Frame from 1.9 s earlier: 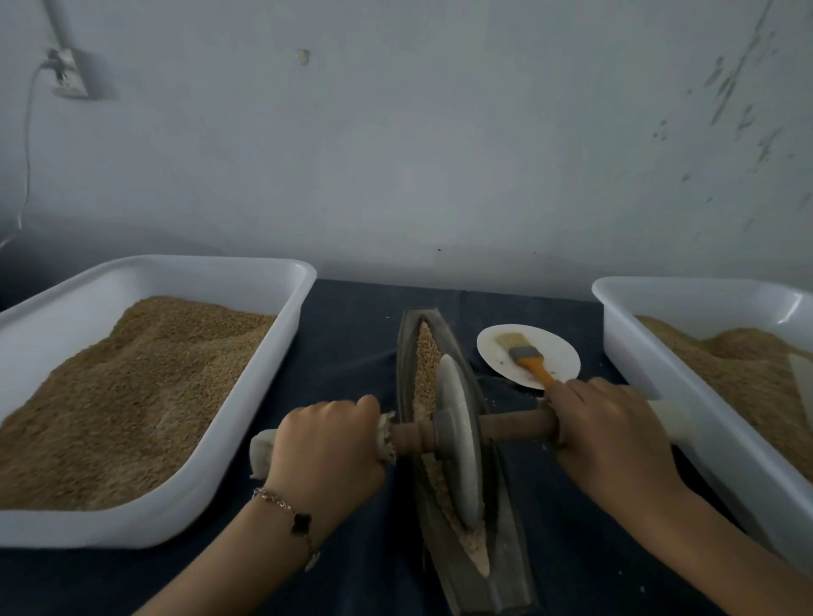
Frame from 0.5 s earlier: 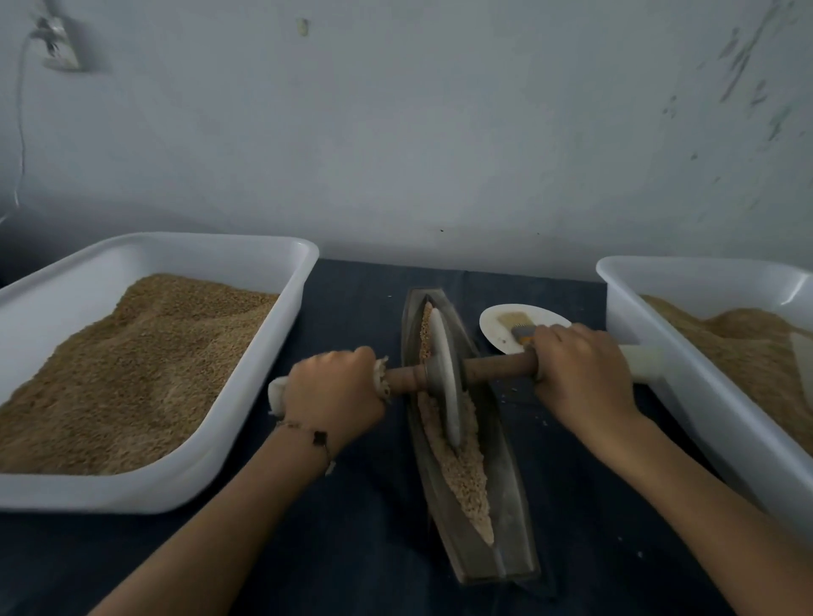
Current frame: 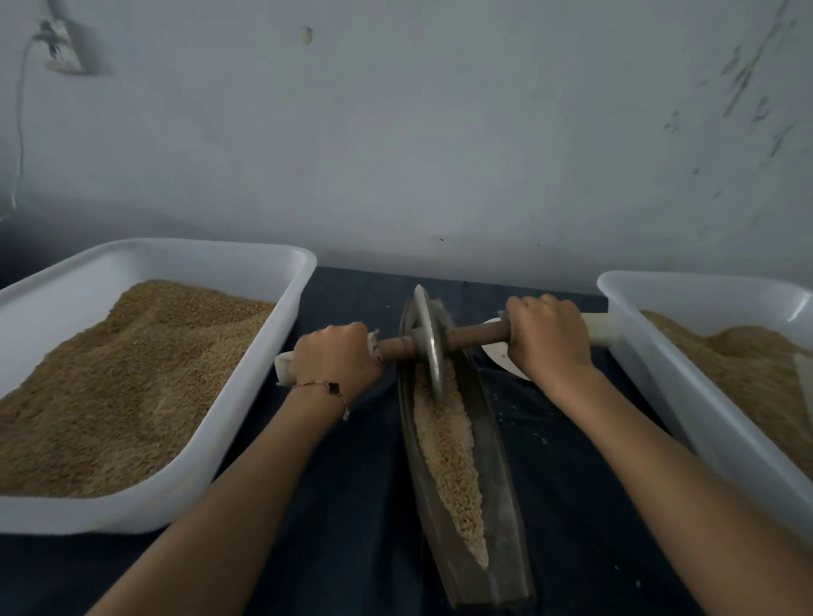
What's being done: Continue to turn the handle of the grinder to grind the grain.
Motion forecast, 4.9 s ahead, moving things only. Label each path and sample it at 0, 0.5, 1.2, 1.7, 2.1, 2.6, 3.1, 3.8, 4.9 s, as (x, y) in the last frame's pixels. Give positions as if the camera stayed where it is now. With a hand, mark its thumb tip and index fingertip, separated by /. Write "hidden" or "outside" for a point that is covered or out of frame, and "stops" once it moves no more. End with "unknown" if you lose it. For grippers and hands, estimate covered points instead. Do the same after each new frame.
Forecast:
metal grinding wheel with wooden handles: (428, 343) (459, 440) (433, 340) (464, 442) (435, 361) (441, 390) (449, 405) (453, 406) (436, 389)
left hand: (373, 341)/(361, 354) (367, 473)/(360, 453) (379, 332)/(365, 342) (359, 485)/(355, 462) (368, 357)/(359, 361) (375, 386)/(361, 392) (371, 397)/(357, 403) (375, 393)/(360, 401) (369, 387)/(354, 390)
right hand: (516, 325)/(518, 330) (584, 447)/(578, 437) (522, 328)/(518, 329) (590, 442)/(586, 438) (534, 353)/(532, 351) (548, 392)/(548, 379) (565, 407)/(558, 393) (573, 423)/(566, 409) (561, 400)/(551, 378)

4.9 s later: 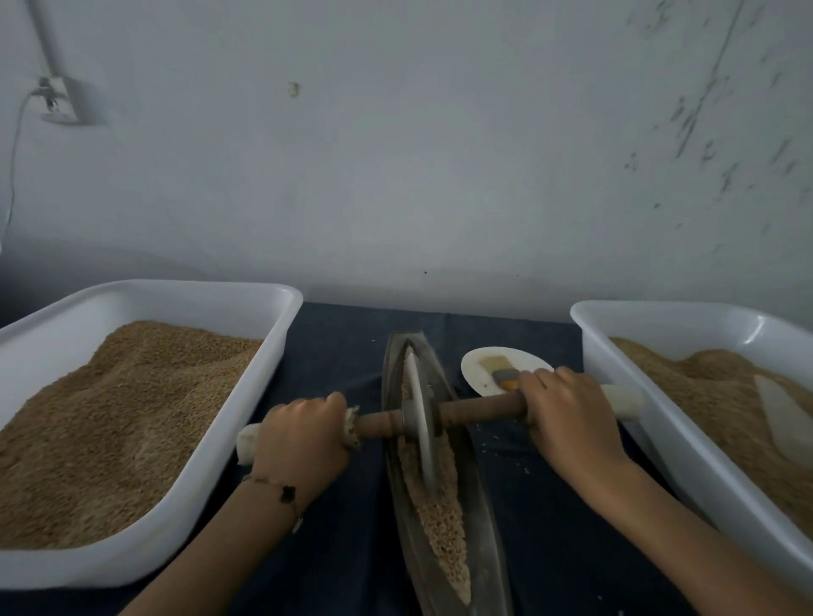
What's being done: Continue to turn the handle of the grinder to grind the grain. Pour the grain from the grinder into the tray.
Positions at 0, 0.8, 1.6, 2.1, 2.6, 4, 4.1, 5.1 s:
metal grinding wheel with wooden handles: (420, 419) (431, 431) (427, 360) (330, 388) (333, 397) (324, 390) stops
small brush with orange handle: (508, 380) (508, 380) (508, 380) (508, 380) (508, 380) (508, 380) (508, 380) (528, 394)
left hand: (354, 420)/(340, 423) (369, 429)/(356, 430) (361, 391)/(336, 399) (311, 481)/(282, 470) (336, 452)/(304, 455) unknown
right hand: (542, 427)/(530, 405) (496, 426)/(492, 414) (491, 319)/(492, 326) (321, 330)/(333, 324) (319, 335)/(314, 332) unknown

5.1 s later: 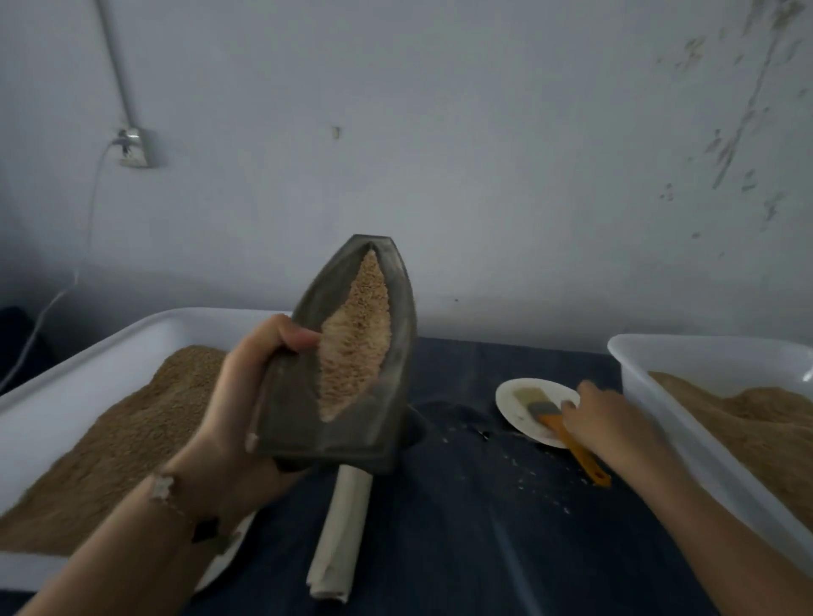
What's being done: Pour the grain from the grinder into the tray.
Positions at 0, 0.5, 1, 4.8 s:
small brush with orange handle: (560, 429) (457, 386) (317, 327) (93, 342)

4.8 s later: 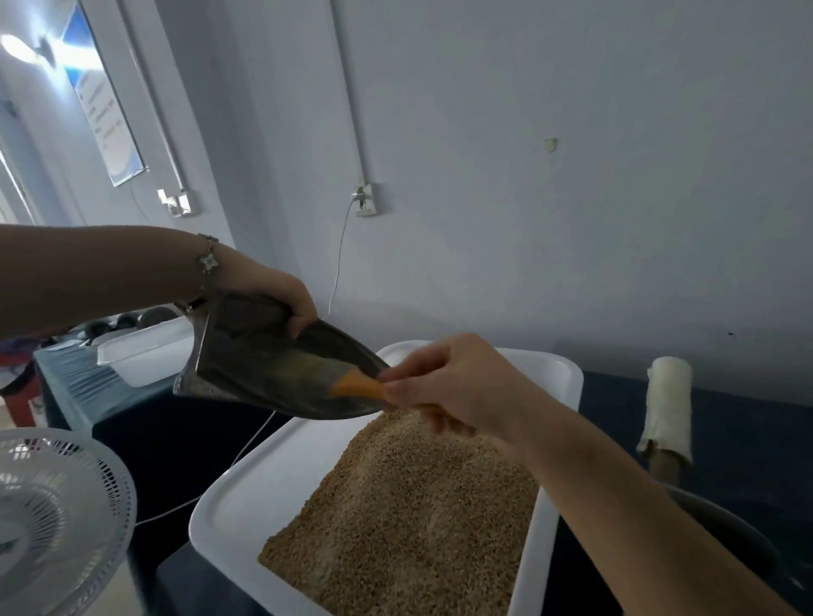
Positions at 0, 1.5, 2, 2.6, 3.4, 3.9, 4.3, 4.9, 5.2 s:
boat-shaped metal grinder trough: hidden hidden hidden (812, 529) outside outside outside outside outside
small brush with orange handle: (368, 387) (414, 429) (369, 421) hidden outside outside outside outside outside
right hand: (378, 391)/(375, 389) (439, 425)/(444, 452) (416, 402)/(415, 403) outside/(796, 341) outside outside outside outside outside

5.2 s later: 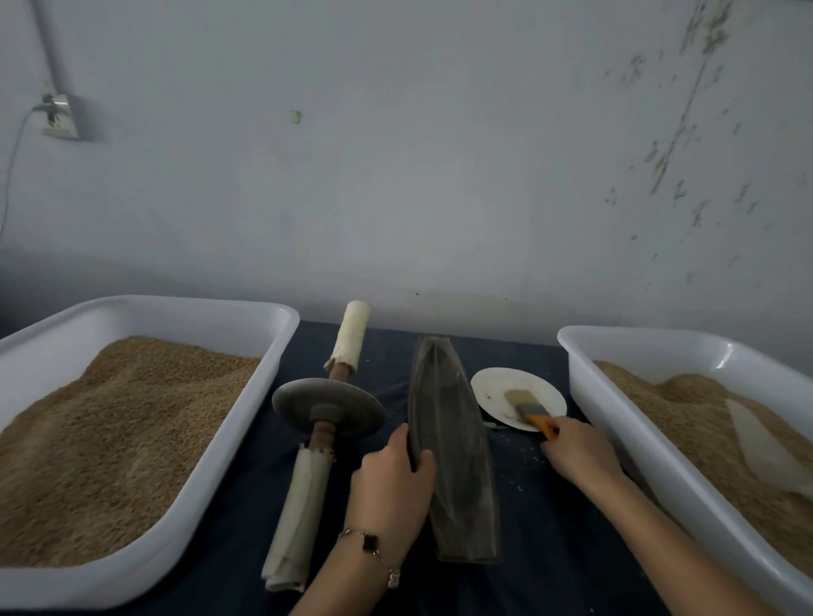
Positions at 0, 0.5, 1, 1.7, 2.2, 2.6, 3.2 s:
metal grinding wheel with wooden handles: (329, 406) (331, 407) (332, 409) (452, 354) (454, 403) (445, 418) (446, 420)
left hand: (429, 441)/(424, 428) (339, 480)/(257, 419) (325, 490)/(301, 450) (379, 381)/(384, 365) (385, 406)/(401, 393) (375, 409)/(395, 398) (376, 413)/(387, 393)
right hand: (545, 442)/(534, 418) (376, 339)/(350, 316) (350, 363)/(339, 360) (524, 344)/(511, 330) (516, 413)/(507, 394) (502, 418)/(491, 396) (519, 439)/(509, 400)

